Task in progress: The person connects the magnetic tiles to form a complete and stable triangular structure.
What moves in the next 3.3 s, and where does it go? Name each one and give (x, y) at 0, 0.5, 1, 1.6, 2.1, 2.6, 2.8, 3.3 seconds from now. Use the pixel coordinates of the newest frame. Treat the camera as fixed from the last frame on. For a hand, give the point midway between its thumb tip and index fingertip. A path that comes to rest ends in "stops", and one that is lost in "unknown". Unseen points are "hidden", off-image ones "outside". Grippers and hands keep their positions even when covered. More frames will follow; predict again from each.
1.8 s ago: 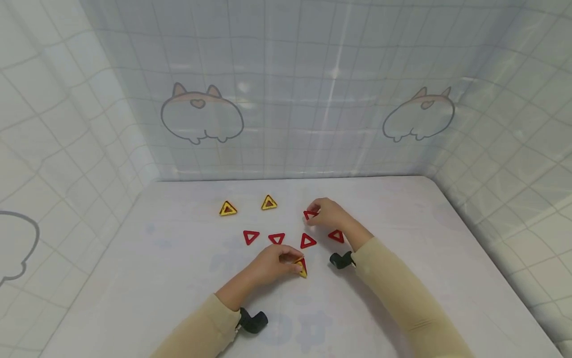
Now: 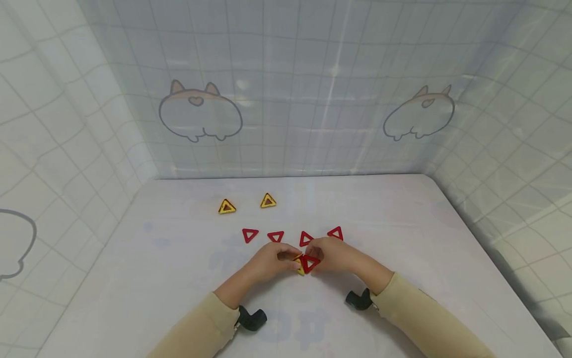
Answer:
yellow and red magnetic tile pyramid: (299, 265) (299, 265) (299, 265) (298, 265) (295, 265) (298, 258) (303, 246) (321, 214)
left hand: (294, 263) (293, 264) (292, 264) (290, 263) (277, 256) (249, 236) (245, 236) (243, 240)
right hand: (301, 267) (300, 267) (296, 265) (294, 264) (287, 264) (293, 256) (299, 243) (315, 211)

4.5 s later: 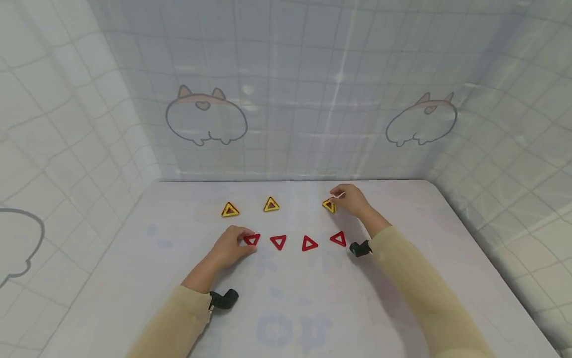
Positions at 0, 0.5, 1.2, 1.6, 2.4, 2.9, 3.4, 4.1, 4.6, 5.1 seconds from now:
red and yellow triangular magnetic tile: (252, 240) (254, 244) (267, 256) (278, 260) (290, 264) (292, 265) (297, 265) stops
red and yellow triangular magnetic tile: (339, 239) (339, 239) (338, 239) (339, 240) (328, 257) (325, 263) (314, 265) (311, 265) stops
left hand: (245, 243) (247, 248) (262, 262) (274, 266) (288, 270) (288, 271) (292, 271) stops
right hand: (323, 198) (327, 225) (330, 243) (331, 247) (315, 263) (314, 266) (304, 269) (301, 269) (303, 250) (300, 246)

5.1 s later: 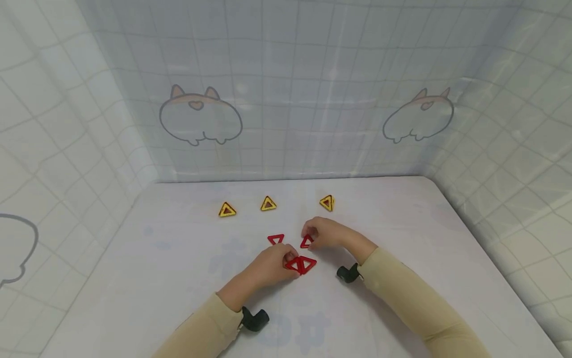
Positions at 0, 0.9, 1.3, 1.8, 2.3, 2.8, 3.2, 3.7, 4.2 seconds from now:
red and yellow triangular magnetic tile: (307, 242) (319, 243) (319, 245) (320, 247) (319, 257) (312, 258) (313, 258) (312, 256) (309, 255)
left hand: (290, 270) (289, 269) (290, 270) (289, 268) (289, 266) (289, 265) (287, 265) (288, 261) (290, 257)
right hand: (298, 245) (312, 246) (308, 250) (310, 252) (308, 262) (305, 263) (307, 262) (307, 260) (306, 257)

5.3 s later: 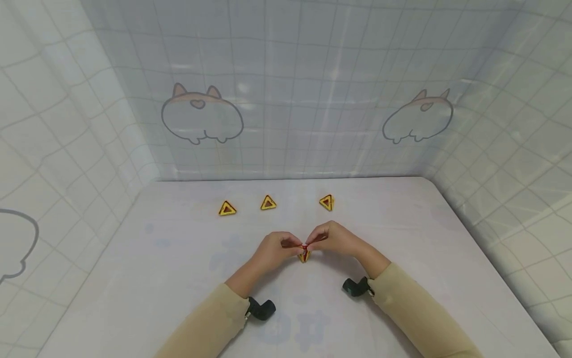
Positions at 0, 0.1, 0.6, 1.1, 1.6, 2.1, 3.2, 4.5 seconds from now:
red and yellow triangular magnetic tile: (276, 237) (276, 237) (276, 237) (276, 237) (276, 237) (275, 240) (281, 252) (296, 255)
left hand: (295, 250) (295, 251) (295, 253) (289, 251) (274, 243) (270, 242) (277, 256) (288, 258)

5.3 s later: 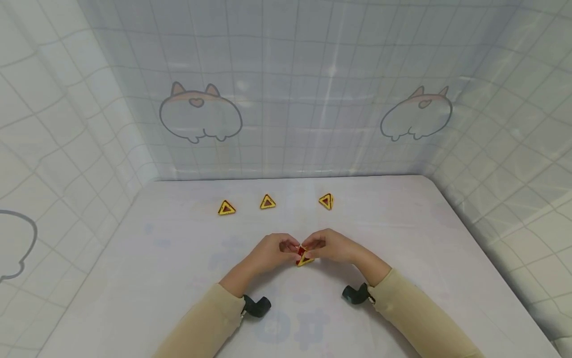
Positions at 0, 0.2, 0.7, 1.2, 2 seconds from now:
left hand: (292, 255) (293, 255) (294, 255) (291, 257) (266, 259)

